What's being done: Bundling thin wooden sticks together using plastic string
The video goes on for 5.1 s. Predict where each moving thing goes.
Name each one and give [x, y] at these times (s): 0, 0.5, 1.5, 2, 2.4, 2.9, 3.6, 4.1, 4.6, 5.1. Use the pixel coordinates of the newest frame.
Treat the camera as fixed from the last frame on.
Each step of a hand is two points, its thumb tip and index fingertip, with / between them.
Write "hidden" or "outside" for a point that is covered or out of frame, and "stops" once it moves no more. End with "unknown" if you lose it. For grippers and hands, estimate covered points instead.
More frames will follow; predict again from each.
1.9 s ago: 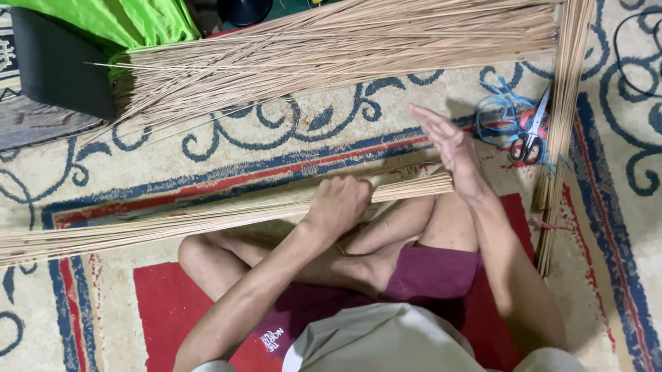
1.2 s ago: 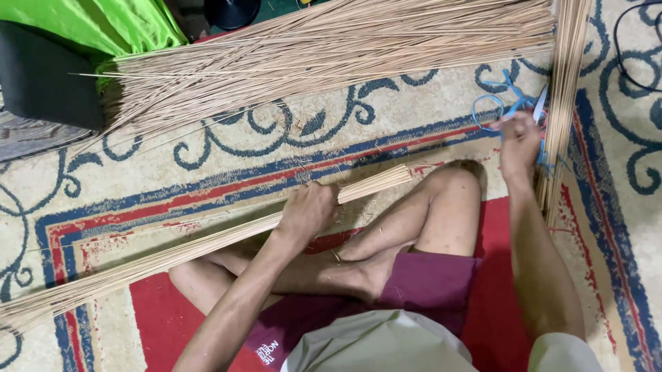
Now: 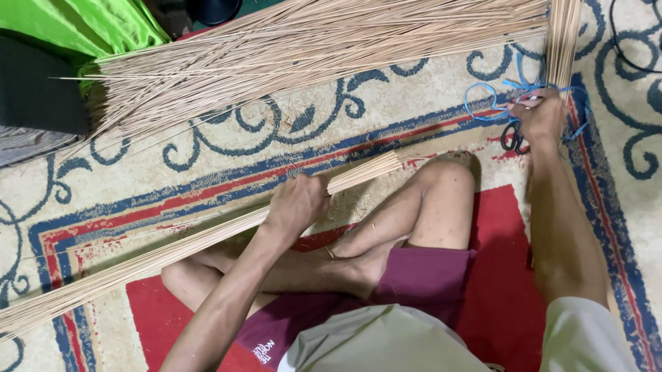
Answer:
bundle of thin wooden sticks: [207, 240] [205, 242] [207, 259] [207, 258] [205, 254] [210, 249] [201, 242] [208, 248] [204, 247] [209, 249]
piece of blue plastic string: [523, 91] [527, 90] [373, 175] [357, 177] [344, 191] [350, 192] [350, 193] [350, 198] [336, 187] [342, 203]
left hand: [325, 197]/[308, 198] [325, 198]/[308, 195] [356, 191]/[331, 197] [362, 184]/[334, 205] [352, 181]/[328, 205] [361, 185]/[332, 210] [359, 207]/[329, 224] [362, 206]/[333, 223] [341, 179]/[321, 205] [347, 192]/[326, 221]
right hand: [511, 107]/[531, 95] [509, 106]/[533, 88] [389, 202]/[383, 195] [361, 221]/[355, 216] [370, 225]/[364, 219] [379, 213]/[373, 210] [366, 167]/[359, 164] [372, 147]/[361, 148] [369, 211]/[357, 208] [361, 231]/[354, 228]

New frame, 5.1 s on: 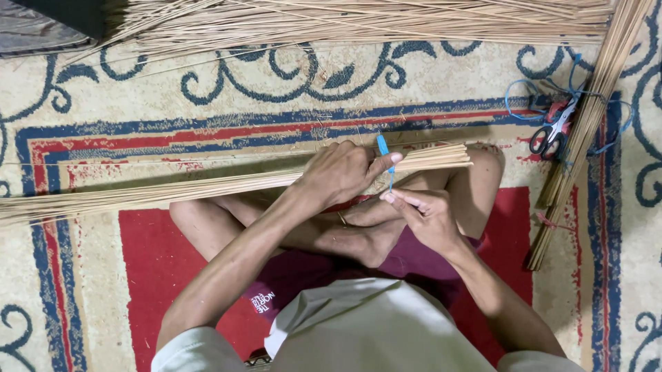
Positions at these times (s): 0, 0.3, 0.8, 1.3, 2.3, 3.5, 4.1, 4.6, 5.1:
bundle of thin wooden sticks: [238, 184] [239, 186] [226, 181] [229, 187] [232, 193] [258, 176] [261, 177] stops
piece of blue plastic string: [390, 162] [396, 175] [392, 173] [381, 150] [395, 211] [436, 189] [438, 193] stops
left hand: [396, 152]/[361, 181] [403, 160]/[362, 188] [399, 174]/[357, 196] [382, 135]/[349, 167] [406, 214]/[370, 228] [448, 195]/[433, 175] [436, 185]/[436, 186] [441, 185]/[437, 182] [435, 189]/[439, 183]
right hand: [390, 199]/[384, 194] [396, 194]/[392, 208] [408, 154]/[399, 156] [395, 185]/[382, 179] [394, 204]/[399, 207] [457, 176]/[448, 184] [457, 177]/[449, 187] [442, 196]/[439, 193] [445, 195]/[447, 187]

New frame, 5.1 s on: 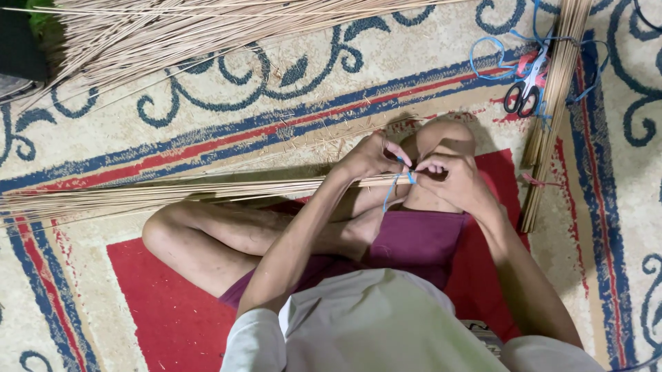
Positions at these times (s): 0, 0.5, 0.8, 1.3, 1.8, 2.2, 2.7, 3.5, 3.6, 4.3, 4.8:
piece of blue plastic string: [408, 177] [409, 172] [412, 177] [409, 178] [409, 177] [412, 177] [409, 179] [412, 167] [411, 168] [413, 168] [412, 161]
left hand: [409, 171]/[412, 164] [404, 170]/[409, 165] [405, 171]/[402, 168] [404, 172]/[407, 169] [404, 174]/[402, 170] [406, 172]/[406, 167] [409, 172]/[411, 168] [395, 157]/[395, 156] [397, 159]/[396, 158] [409, 160]/[403, 158] [412, 160]/[408, 162]
right hand: [416, 177]/[417, 168] [414, 177]/[412, 170] [418, 179]/[412, 171] [411, 179]/[408, 166] [410, 167]/[408, 160] [415, 173]/[411, 165] [412, 175]/[412, 167] [423, 173]/[436, 178] [424, 180]/[435, 184] [415, 180]/[425, 174] [409, 181]/[417, 179]

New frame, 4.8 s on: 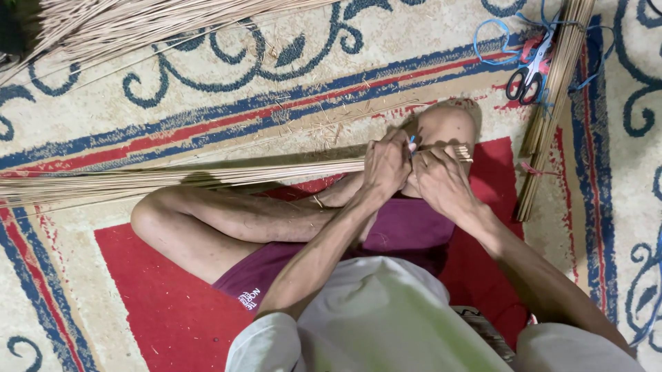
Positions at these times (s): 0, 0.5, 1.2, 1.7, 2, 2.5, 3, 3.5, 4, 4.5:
left hand: [413, 148]/[409, 151] [406, 143]/[402, 143] [408, 144]/[401, 142] [412, 138]/[410, 145] [408, 139]/[407, 146] [407, 140]/[403, 142] [398, 156]/[396, 158] [399, 153]/[400, 154] stops
right hand: [409, 170]/[418, 168] [417, 169]/[415, 166] [428, 163]/[445, 145] [416, 172]/[423, 167] [412, 178]/[425, 178] [409, 164]/[404, 160] [409, 153]/[407, 152] [406, 149]/[409, 146] [412, 155]/[418, 145] [404, 156]/[423, 137]

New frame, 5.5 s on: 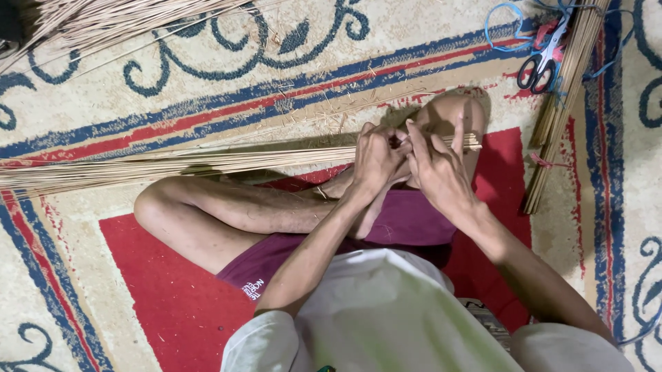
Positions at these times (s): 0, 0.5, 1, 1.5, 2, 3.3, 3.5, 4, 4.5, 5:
piece of blue plastic string: [408, 145] [415, 150] [414, 150] [411, 152] [419, 153] [417, 151] [413, 149] [413, 148] [412, 150] [433, 146]
left hand: [410, 146]/[405, 138] [409, 144]/[406, 143] [408, 141]/[402, 142] [407, 140]/[406, 140] [412, 146]/[406, 143] [389, 158]/[394, 145] [393, 147]/[392, 142] [396, 148]/[393, 144] [398, 145]/[397, 144] [307, 136]/[304, 134]
right hand: [410, 155]/[410, 125] [424, 140]/[421, 129] [415, 140]/[416, 134] [415, 137]/[421, 136] [419, 140]/[423, 134] [428, 166]/[434, 162] [422, 157]/[431, 154] [420, 158]/[422, 149] [417, 151]/[428, 153] [440, 139]/[451, 138]

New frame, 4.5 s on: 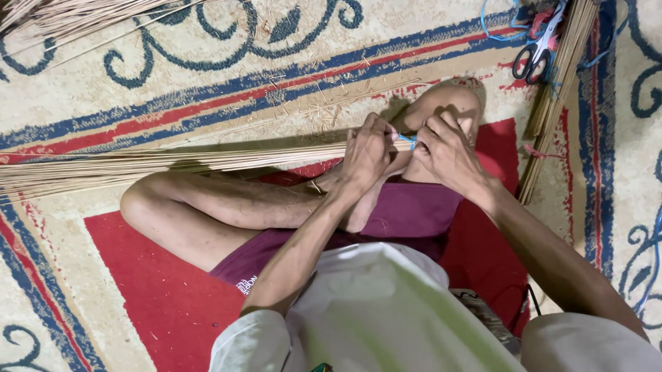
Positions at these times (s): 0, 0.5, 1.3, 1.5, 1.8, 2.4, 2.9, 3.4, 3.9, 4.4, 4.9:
bundle of thin wooden sticks: [236, 159] [238, 155] [222, 121] [207, 51] outside [229, 62] [628, 23] [602, 35] [640, 29] [594, 36] [589, 19]
piece of blue plastic string: [409, 142] [430, 138] [467, 120] [469, 110] [483, 136] [501, 156] [504, 153] [521, 146] [597, 101] [574, 93] [563, 87]
left hand: [394, 137]/[393, 136] [301, 127]/[298, 126] [213, 137]/[217, 105] [221, 149]/[165, 135] [416, 143]/[399, 94] [477, 156]/[469, 141] [507, 128]/[532, 117] [536, 120]/[558, 102] [516, 99]/[528, 86] [513, 90]/[521, 80] [504, 91]/[511, 82]
right hand: [414, 142]/[425, 145] [437, 130]/[447, 129] [464, 119]/[479, 116] [462, 113]/[475, 107] [469, 135]/[479, 123] [490, 140]/[499, 144] [490, 136]/[488, 154] [509, 134]/[505, 148] [587, 94]/[581, 116] [564, 92]/[565, 110] [548, 96]/[575, 88]

